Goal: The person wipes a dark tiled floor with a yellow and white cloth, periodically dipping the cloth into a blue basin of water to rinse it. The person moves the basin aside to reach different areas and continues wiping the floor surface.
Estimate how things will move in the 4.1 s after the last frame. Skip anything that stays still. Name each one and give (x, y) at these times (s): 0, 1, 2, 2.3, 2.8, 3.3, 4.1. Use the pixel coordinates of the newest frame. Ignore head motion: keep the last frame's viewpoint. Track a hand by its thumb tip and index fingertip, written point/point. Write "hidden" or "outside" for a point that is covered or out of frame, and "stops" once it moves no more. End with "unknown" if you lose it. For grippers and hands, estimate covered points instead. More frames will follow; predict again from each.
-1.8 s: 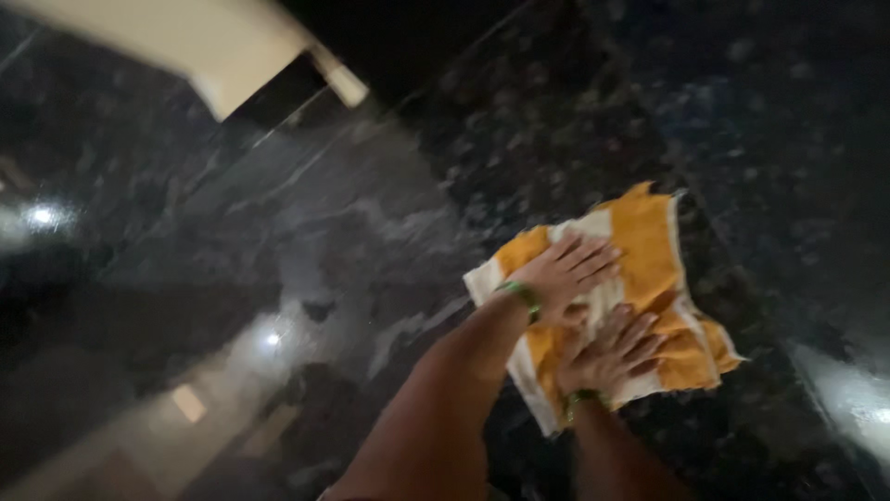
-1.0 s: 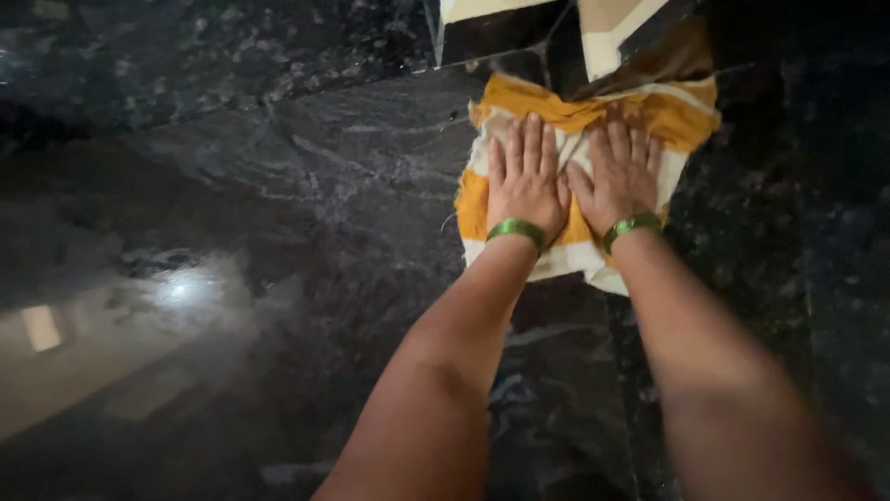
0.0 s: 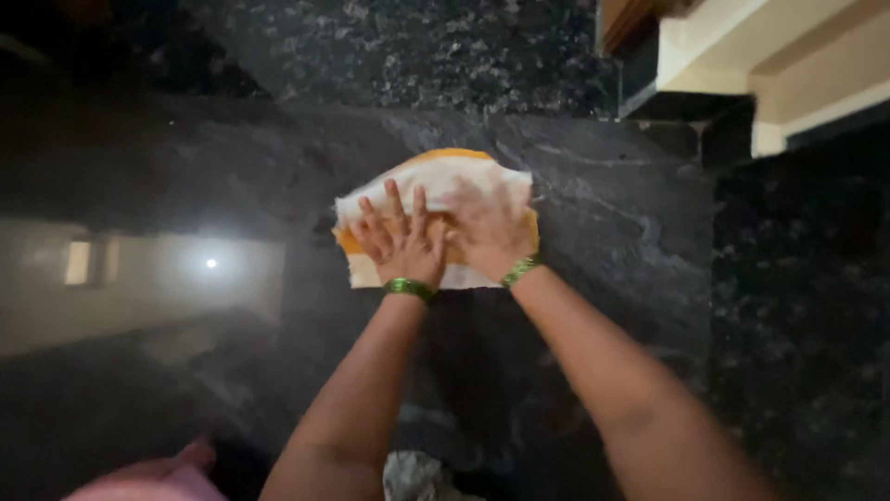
yellow and white striped cloth: (437, 220) (522, 132) (627, 171) (629, 159) (593, 274) (578, 240) (670, 101)
left hand: (443, 228)/(418, 191) (527, 141)/(523, 104) (627, 184)/(616, 144) (639, 158)/(629, 122) (593, 285)/(594, 246) (492, 303)/(466, 269) (489, 303)/(464, 271)
right hand: (453, 232)/(451, 194) (524, 147)/(540, 107) (630, 182)/(648, 148) (642, 151)/(657, 121) (599, 280)/(627, 249) (562, 220)/(579, 182) (658, 103)/(648, 79)

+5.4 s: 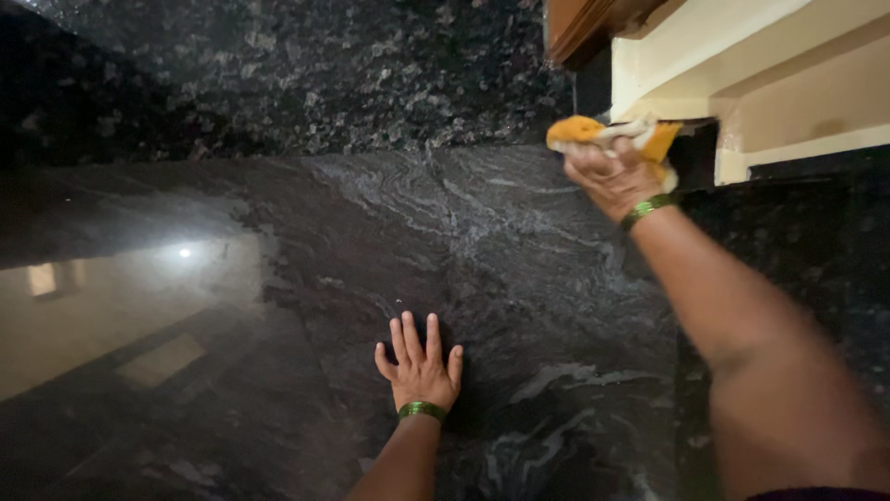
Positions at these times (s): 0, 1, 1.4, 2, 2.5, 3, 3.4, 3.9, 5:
yellow and white striped cloth: (615, 146) (478, 290) (456, 264) (461, 175) (480, 134) (530, 309) (586, 173) (611, 255) (702, 485)
left hand: (456, 348)/(430, 315) (460, 350)/(422, 313) (403, 289)/(399, 287) (447, 178)/(435, 138) (469, 132)/(460, 94) (522, 318)/(515, 277) (587, 179)/(574, 138) (605, 271)/(599, 230) (696, 495)/(724, 465)
right hand: (589, 167)/(570, 155) (518, 279)/(552, 222) (507, 258)/(523, 215) (467, 203)/(457, 156) (485, 156)/(480, 105) (541, 303)/(556, 265) (594, 166)/(612, 135) (608, 253)/(648, 220) (702, 476)/(747, 490)

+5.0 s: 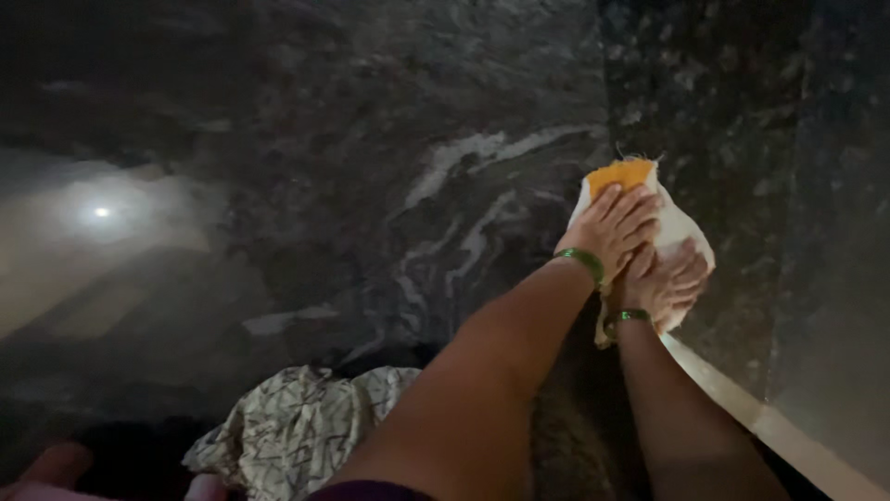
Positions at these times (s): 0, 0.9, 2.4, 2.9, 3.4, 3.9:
yellow and white striped cloth: (642, 248) (434, 64) outside outside outside outside
left hand: (634, 255)/(663, 214) (421, 100)/(397, 33) outside outside (468, 8)/outside outside
right hand: (644, 241)/(691, 241) (428, 66)/outside outside outside outside unknown

